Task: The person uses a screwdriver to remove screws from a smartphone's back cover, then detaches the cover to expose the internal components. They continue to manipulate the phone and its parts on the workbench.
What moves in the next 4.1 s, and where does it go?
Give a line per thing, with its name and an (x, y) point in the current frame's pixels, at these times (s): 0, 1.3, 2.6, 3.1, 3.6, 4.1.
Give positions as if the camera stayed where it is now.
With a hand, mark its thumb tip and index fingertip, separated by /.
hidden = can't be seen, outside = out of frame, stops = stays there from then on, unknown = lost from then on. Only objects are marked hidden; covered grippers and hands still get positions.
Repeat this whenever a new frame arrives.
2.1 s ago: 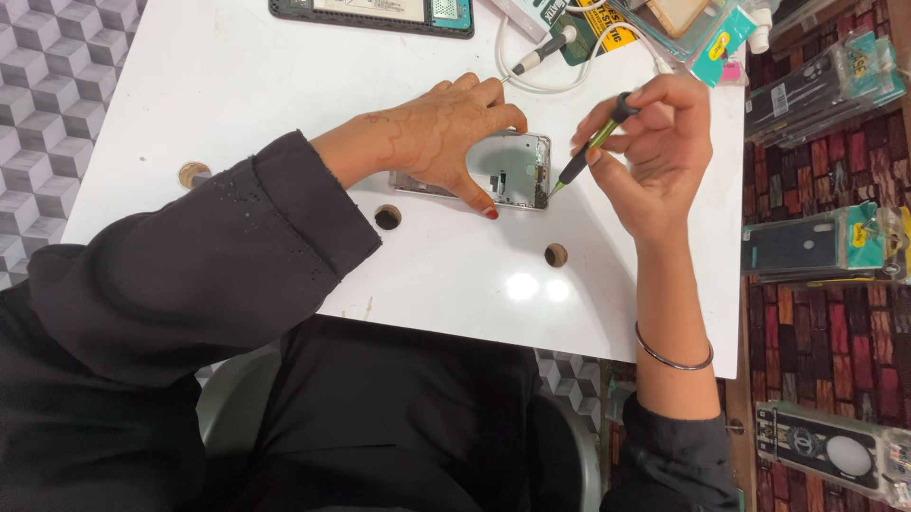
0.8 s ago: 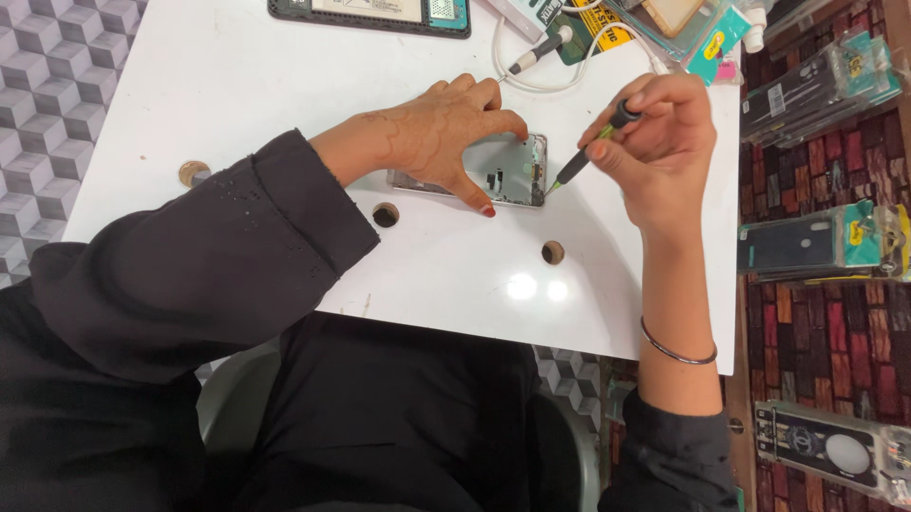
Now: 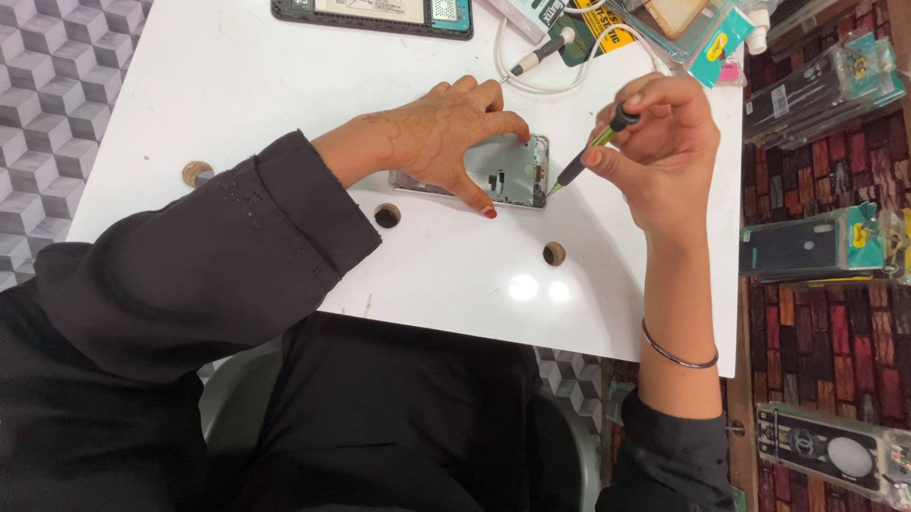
black and green screwdriver: (592, 148) (599, 148) (580, 145) (577, 144) (570, 148) (564, 135)
opened silver smartphone: (468, 168) (469, 166) (460, 158) (454, 155) stops
left hand: (484, 219)/(521, 144) (487, 221)/(488, 189) (495, 237)/(469, 185) (498, 234)/(518, 196) (505, 228)/(517, 196) (515, 212)/(514, 192)
right hand: (584, 154)/(631, 109) (596, 143)/(648, 119) (579, 155)/(626, 111) (576, 151)/(624, 111) (571, 157)/(607, 123) (548, 150)/(602, 100)

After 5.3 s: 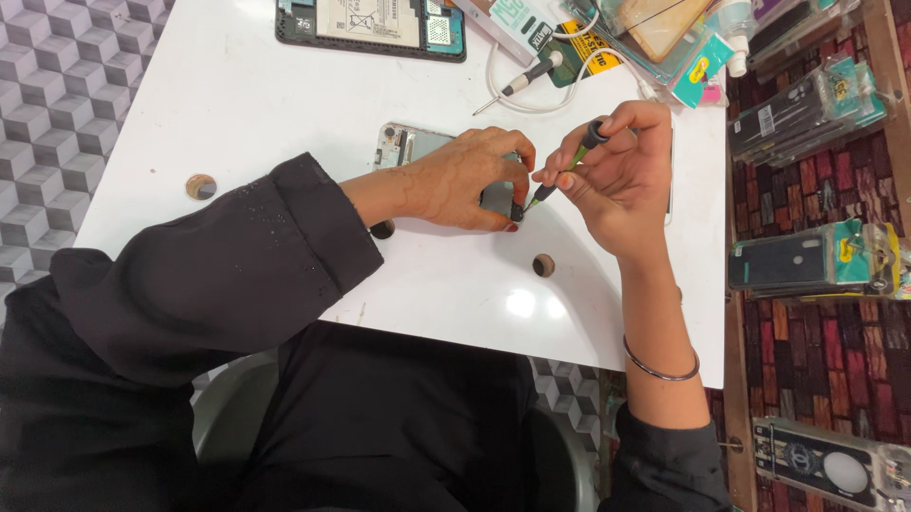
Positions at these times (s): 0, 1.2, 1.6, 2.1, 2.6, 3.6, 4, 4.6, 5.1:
right hand: (554, 171)/(606, 138) (559, 171)/(605, 140) (555, 169)/(595, 135) (559, 166)/(598, 129) (558, 166)/(599, 129) (551, 172)/(604, 132) (558, 186)/(593, 152) (545, 190)/(591, 139) (540, 181)/(593, 124)

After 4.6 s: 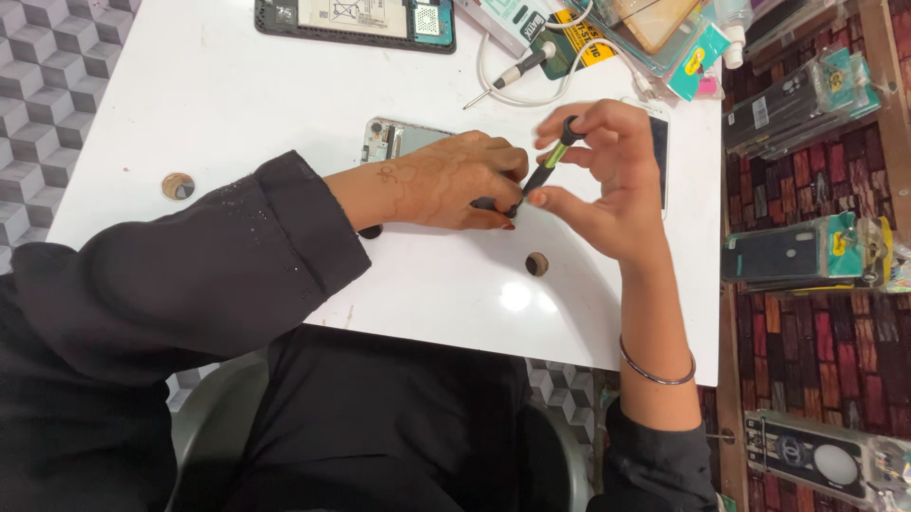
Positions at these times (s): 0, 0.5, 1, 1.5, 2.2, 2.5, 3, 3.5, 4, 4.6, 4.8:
right hand: (539, 187)/(586, 134) (534, 177)/(588, 119) (540, 178)/(594, 124) (538, 175)/(590, 122) (544, 168)/(597, 118) (560, 167)/(599, 128) (552, 164)/(599, 122) (536, 174)/(594, 112) (535, 173)/(594, 117) (533, 178)/(585, 121) (554, 173)/(595, 127)

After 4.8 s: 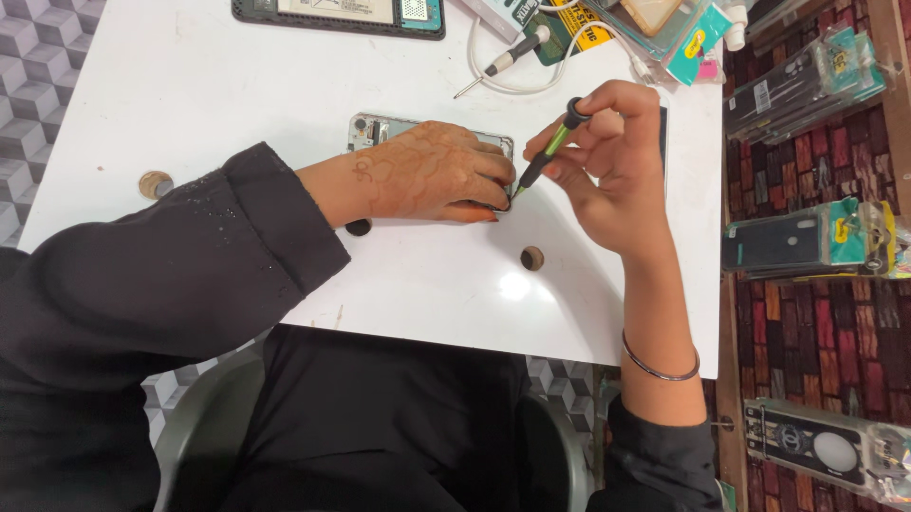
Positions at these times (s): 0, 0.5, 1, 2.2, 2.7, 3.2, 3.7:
black and green screwdriver: (549, 149) (553, 145) (551, 142) (551, 154) (547, 160) (529, 167) (536, 167)
left hand: (491, 223)/(494, 209) (488, 224)/(494, 208) (489, 222)/(479, 210) (484, 230)/(461, 210) (484, 228)/(467, 209) (496, 207)/(514, 195) (504, 211)/(512, 197)
right hand: (544, 161)/(585, 112) (540, 153)/(594, 106) (535, 167)/(590, 97) (545, 159)/(600, 126) (528, 170)/(591, 131) (513, 186)/(556, 140) (528, 172)/(569, 138)

